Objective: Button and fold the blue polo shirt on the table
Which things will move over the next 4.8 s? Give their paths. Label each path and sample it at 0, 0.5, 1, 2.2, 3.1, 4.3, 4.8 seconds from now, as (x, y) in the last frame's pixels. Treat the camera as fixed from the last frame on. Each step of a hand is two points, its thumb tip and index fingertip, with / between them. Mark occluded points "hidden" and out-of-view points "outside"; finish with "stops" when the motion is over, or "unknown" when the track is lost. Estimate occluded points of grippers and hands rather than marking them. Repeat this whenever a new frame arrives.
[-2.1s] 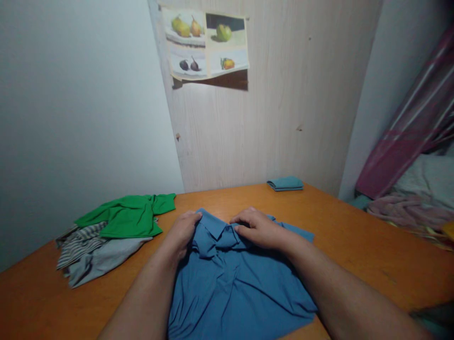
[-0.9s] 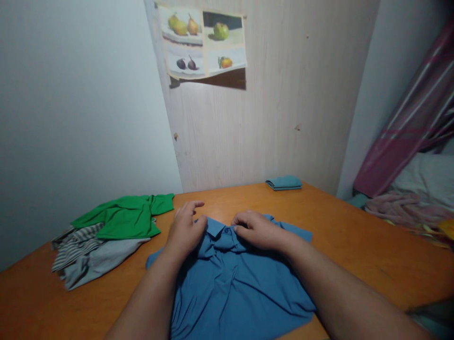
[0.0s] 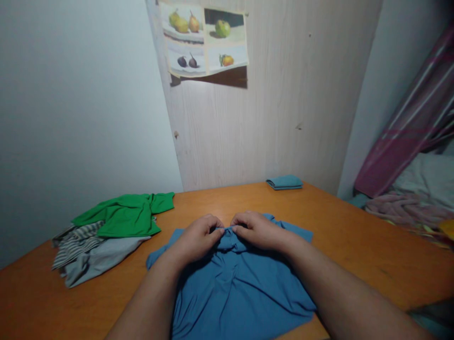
blue polo shirt: (238, 280) (237, 277) (237, 271) (236, 271) (237, 266) (240, 269) (239, 261)
left hand: (225, 231)/(225, 236) (211, 214)/(207, 222) (202, 209)/(199, 217) (196, 208)/(194, 216) (198, 206)/(195, 215) (205, 222)/(198, 225) (186, 205)/(184, 208)
right hand: (236, 230)/(233, 232) (243, 212)/(242, 211) (247, 209)/(253, 215) (257, 215)/(258, 213) (264, 193)/(266, 193) (270, 196)/(272, 194) (276, 189)/(277, 188)

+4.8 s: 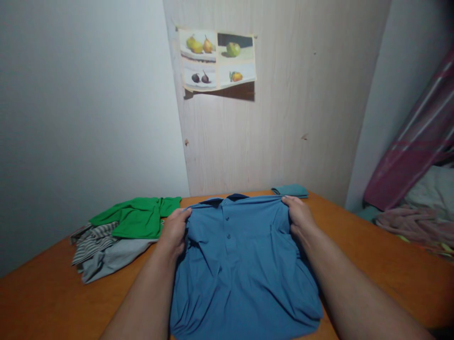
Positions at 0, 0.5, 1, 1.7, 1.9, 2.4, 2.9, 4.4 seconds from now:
blue polo shirt: (243, 268) (242, 268) (243, 289) (242, 291) (242, 292) (241, 292) (241, 286) (252, 302)
right hand: (281, 198)/(283, 198) (282, 197)/(284, 196) (264, 204)/(259, 213) (251, 224)/(251, 226) (251, 222)/(252, 224) (246, 229)/(252, 237) (223, 265)/(225, 264) (239, 210)/(241, 213)

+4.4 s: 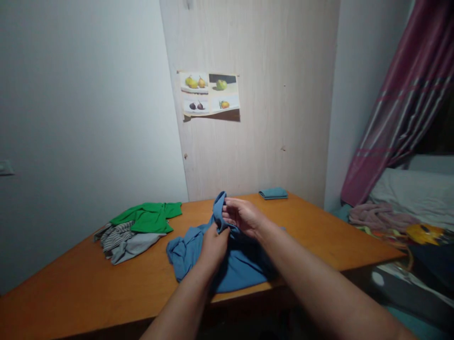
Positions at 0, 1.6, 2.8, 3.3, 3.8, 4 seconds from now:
blue polo shirt: (234, 260) (236, 259) (230, 253) (225, 225) (227, 206) (227, 210)
left hand: (234, 227)/(232, 225) (222, 228)/(225, 227) (182, 237)/(177, 235) (171, 190)/(175, 192) (160, 168)/(167, 170) (169, 177)/(174, 188)
right hand: (226, 203)/(227, 205) (277, 219)/(276, 220) (273, 216)/(273, 219) (274, 181)/(272, 180) (286, 148)/(282, 151) (297, 150)/(291, 157)

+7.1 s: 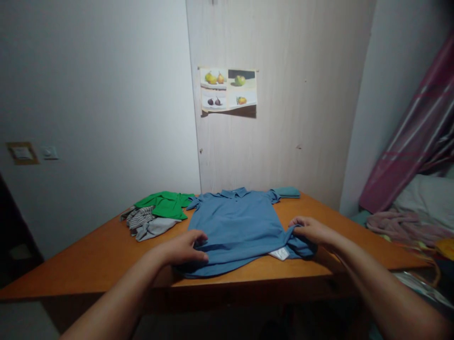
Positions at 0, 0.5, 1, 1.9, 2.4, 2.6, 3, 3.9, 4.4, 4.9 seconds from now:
blue polo shirt: (238, 230) (237, 224) (235, 228) (231, 178) (231, 221) (231, 222) (231, 224) (235, 238) (235, 244) (235, 247)
left hand: (204, 257)/(206, 243) (167, 204)/(167, 199) (162, 246)/(164, 247) (161, 176)/(164, 165) unknown
right hand: (292, 233)/(290, 229) (313, 220)/(311, 217) (309, 237)/(300, 233) (303, 160)/(304, 154) (298, 218)/(296, 215) (300, 229)/(298, 225) (300, 237)/(296, 229) (312, 234)/(306, 235) (293, 238)/(301, 241) (298, 243)/(306, 248)

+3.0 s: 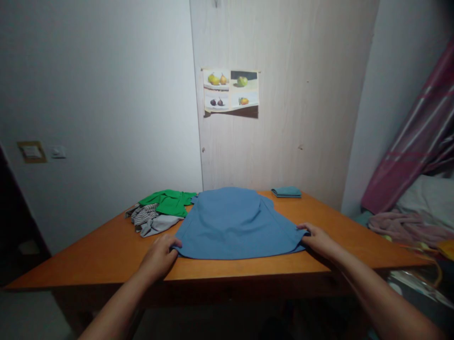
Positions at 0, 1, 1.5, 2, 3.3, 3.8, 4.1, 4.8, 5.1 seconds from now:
blue polo shirt: (233, 222) (236, 235) (236, 241) (236, 245) (239, 239) (237, 234) (235, 248) (234, 244) (234, 244)
left hand: (173, 249)/(179, 243) (177, 241)/(178, 249) (190, 240)/(182, 242) (181, 253)/(172, 258) (215, 226)/(212, 225) (216, 225)/(214, 224) unknown
right hand: (300, 236)/(296, 228) (312, 232)/(306, 234) (293, 237)/(301, 239) (298, 241)/(306, 246) (296, 203)/(297, 201) (283, 224)/(287, 224) (285, 231)/(288, 230) (299, 226)/(303, 231) (297, 231)/(303, 236)

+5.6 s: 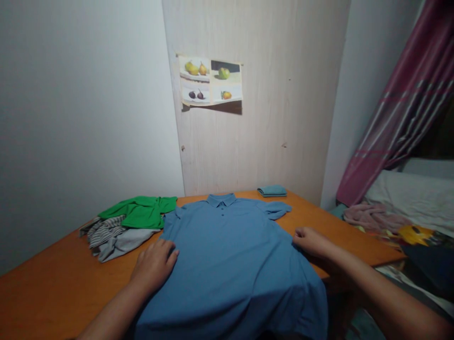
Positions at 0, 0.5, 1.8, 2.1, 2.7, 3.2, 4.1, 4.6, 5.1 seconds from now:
blue polo shirt: (226, 257) (230, 256) (223, 246) (223, 246) (223, 246) (226, 245) (229, 244) (226, 242) (223, 241)
right hand: (294, 241)/(299, 243) (283, 233)/(288, 235) (234, 219)/(237, 213) stops

